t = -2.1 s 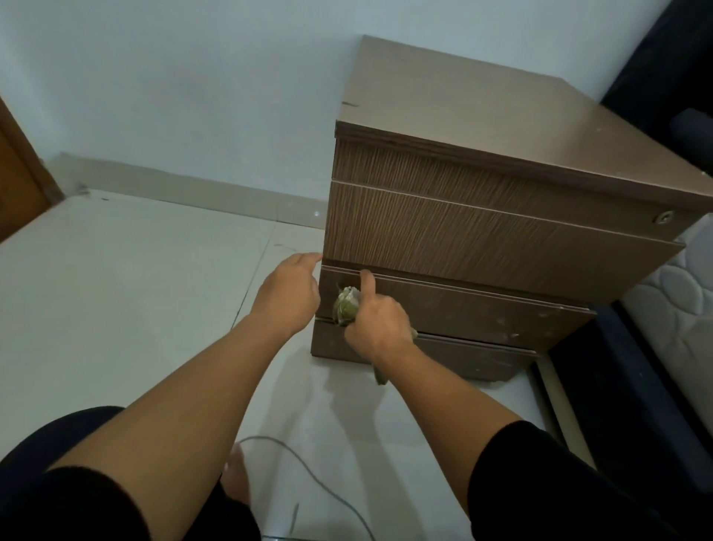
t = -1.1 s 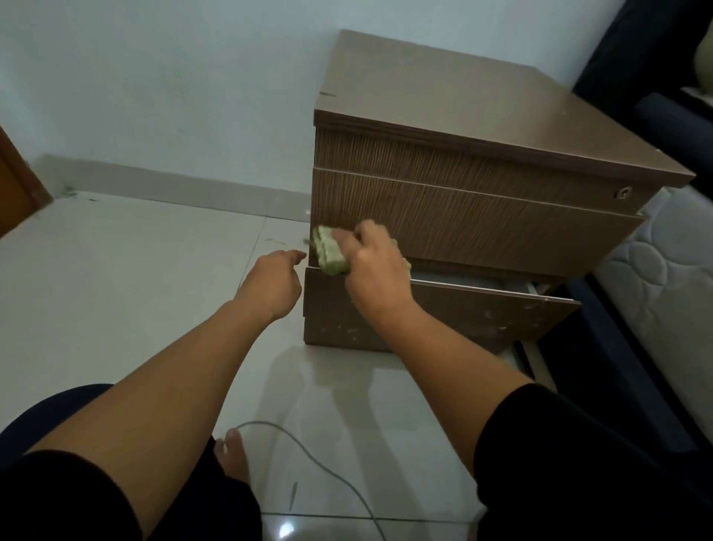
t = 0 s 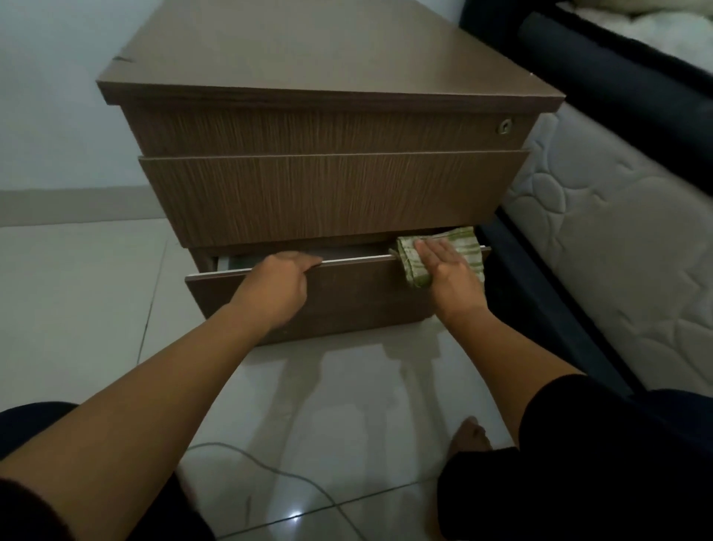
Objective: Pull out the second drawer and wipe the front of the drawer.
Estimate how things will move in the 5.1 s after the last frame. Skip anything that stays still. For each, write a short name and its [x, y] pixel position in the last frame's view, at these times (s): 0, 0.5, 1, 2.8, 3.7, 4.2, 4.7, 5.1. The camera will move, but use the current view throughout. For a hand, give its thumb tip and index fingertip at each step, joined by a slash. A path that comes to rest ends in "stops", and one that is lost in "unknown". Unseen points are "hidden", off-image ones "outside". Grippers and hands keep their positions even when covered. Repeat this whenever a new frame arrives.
green and white plaid cloth: [441, 257] [476, 263] [469, 248] [273, 279] [143, 333] [224, 282] [270, 288] [312, 288]
middle brown wooden drawer: [340, 298] [350, 293] [345, 271] [340, 268] stops
left hand: [301, 269]/[320, 250] [320, 285]/[328, 269] [308, 295]/[317, 264] [209, 273]/[215, 245] [85, 297]/[104, 305] [169, 280]/[176, 292] [217, 283]/[212, 291] [258, 281]/[253, 290]
right hand: [439, 273]/[421, 234] [467, 289]/[485, 262] [461, 264]/[461, 253] [278, 254]/[272, 264] [158, 343]/[133, 327] [260, 337]/[252, 322] [283, 318]/[268, 305] [323, 319]/[307, 304]

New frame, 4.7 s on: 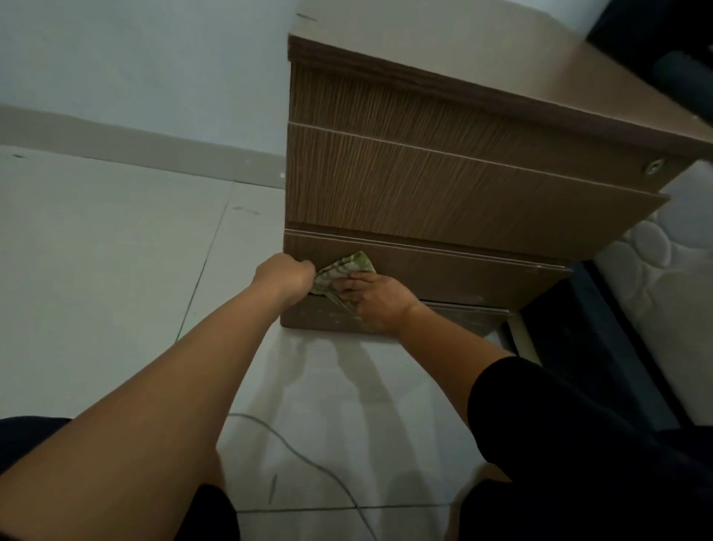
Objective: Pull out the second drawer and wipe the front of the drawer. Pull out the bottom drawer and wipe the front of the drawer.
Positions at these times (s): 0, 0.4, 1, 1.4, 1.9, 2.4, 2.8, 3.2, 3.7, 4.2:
green and white plaid cloth: [344, 277] [383, 286] [441, 304] [483, 309] [518, 326] [492, 340] [513, 324] [511, 328] [459, 328] [364, 319]
bottom brown wooden drawer: [418, 316] [418, 316] [418, 316] [418, 316] [418, 316] [405, 316] [407, 322] [405, 333] stops
left hand: [306, 262]/[292, 268] [344, 269]/[331, 276] [386, 280]/[374, 288] [411, 294]/[395, 305] [422, 304]/[411, 318] [412, 327]/[400, 295] [402, 334]/[405, 297] [402, 339]/[398, 307] [377, 338]/[368, 305] [316, 330]/[304, 302]
right hand: [352, 311]/[337, 293] [390, 321]/[373, 301] [445, 339]/[425, 299] [491, 327]/[482, 323] [520, 337]/[516, 325] [514, 348]/[508, 339] [538, 337]/[534, 331] [511, 328]/[509, 312] [458, 339]/[459, 309] [359, 330]/[357, 298]

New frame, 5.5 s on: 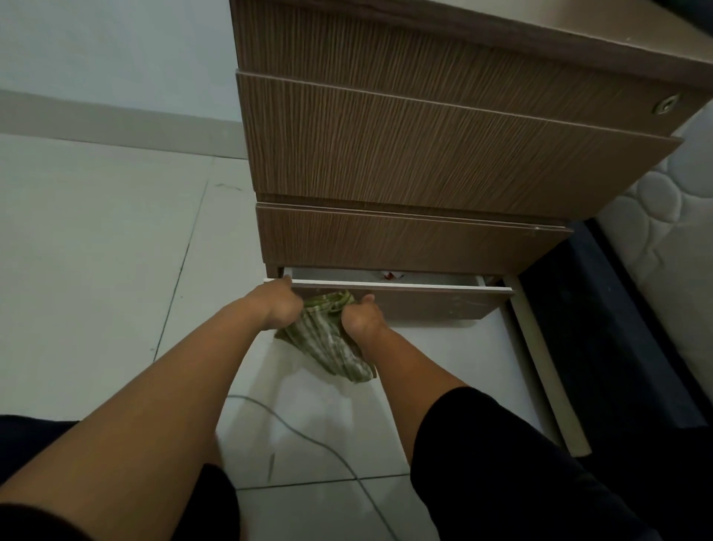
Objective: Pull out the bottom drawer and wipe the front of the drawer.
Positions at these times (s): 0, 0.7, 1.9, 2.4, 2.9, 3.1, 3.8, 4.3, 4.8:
green and white plaid cloth: [326, 332] [311, 336] [279, 328] [270, 286] [277, 275] [296, 278] [424, 283] [497, 289] [481, 302]
bottom brown wooden drawer: [390, 303] [384, 290] stops
left hand: [294, 302]/[289, 280] [292, 305]/[281, 288] [257, 320]/[265, 323] [243, 274]/[245, 282] [249, 256]/[264, 269] [266, 253]/[282, 266] [378, 270]/[376, 279] [404, 283]/[408, 288] [423, 292]/[428, 291]
right hand: [353, 311]/[374, 296] [329, 331]/[319, 326] [282, 319]/[263, 317] [276, 285]/[260, 279] [288, 271]/[271, 270] [314, 272]/[290, 266] [447, 277]/[427, 274] [526, 279]/[507, 276] [502, 294]/[484, 291]

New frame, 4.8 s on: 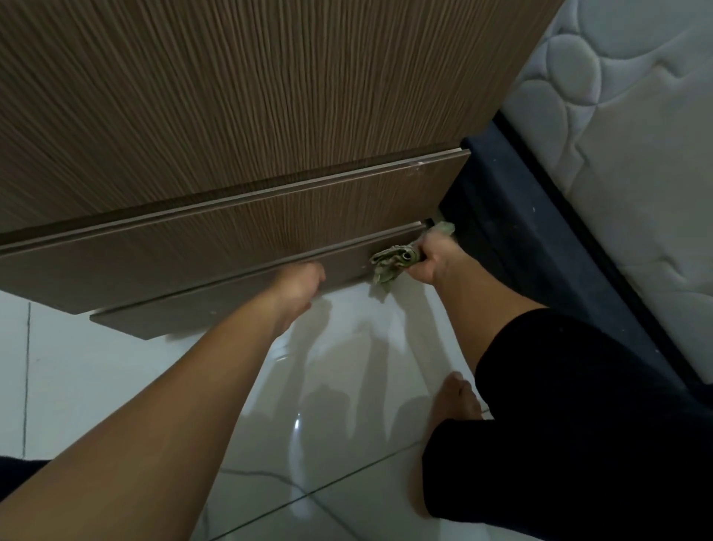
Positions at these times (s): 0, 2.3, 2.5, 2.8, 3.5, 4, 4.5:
green and white plaid cloth: [399, 260] [103, 362] [87, 384] [86, 407] [112, 420] hidden hidden
left hand: [318, 277]/[318, 278] [29, 329]/[51, 315] outside/[14, 314] [38, 345]/[61, 358] [10, 425]/[51, 384] unknown
right hand: [419, 246]/[401, 245] [103, 359]/[78, 356] [104, 390]/[72, 380] [117, 413]/[67, 398] [110, 370]/[115, 343] unknown

